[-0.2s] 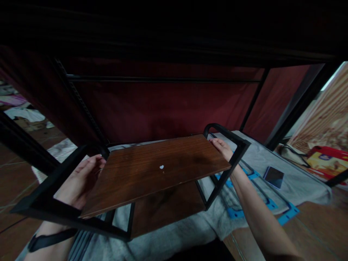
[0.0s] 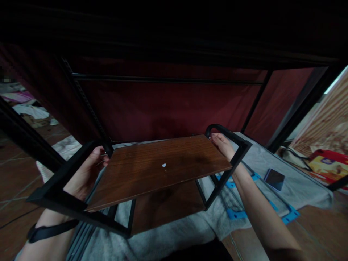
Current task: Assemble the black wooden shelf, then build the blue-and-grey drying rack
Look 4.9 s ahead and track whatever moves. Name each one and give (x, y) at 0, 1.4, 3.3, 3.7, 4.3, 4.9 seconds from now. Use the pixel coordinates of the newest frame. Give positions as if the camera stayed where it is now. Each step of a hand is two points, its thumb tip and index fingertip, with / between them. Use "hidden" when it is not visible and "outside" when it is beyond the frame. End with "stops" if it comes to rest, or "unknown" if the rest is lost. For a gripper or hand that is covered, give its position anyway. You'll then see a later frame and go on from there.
left hand: (106, 151)/(103, 150) (110, 155)/(106, 153) (109, 155)/(106, 154) (111, 153)/(104, 155) (111, 155)/(105, 153) (86, 200)/(81, 202)
right hand: (212, 134)/(211, 138) (207, 136)/(212, 138) (208, 136)/(212, 137) (207, 136)/(212, 137) (207, 136)/(212, 137) (234, 159)/(231, 161)

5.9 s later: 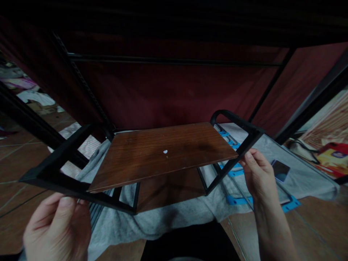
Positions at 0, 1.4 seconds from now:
left hand: (76, 191)/(69, 188) (85, 186)/(81, 185)

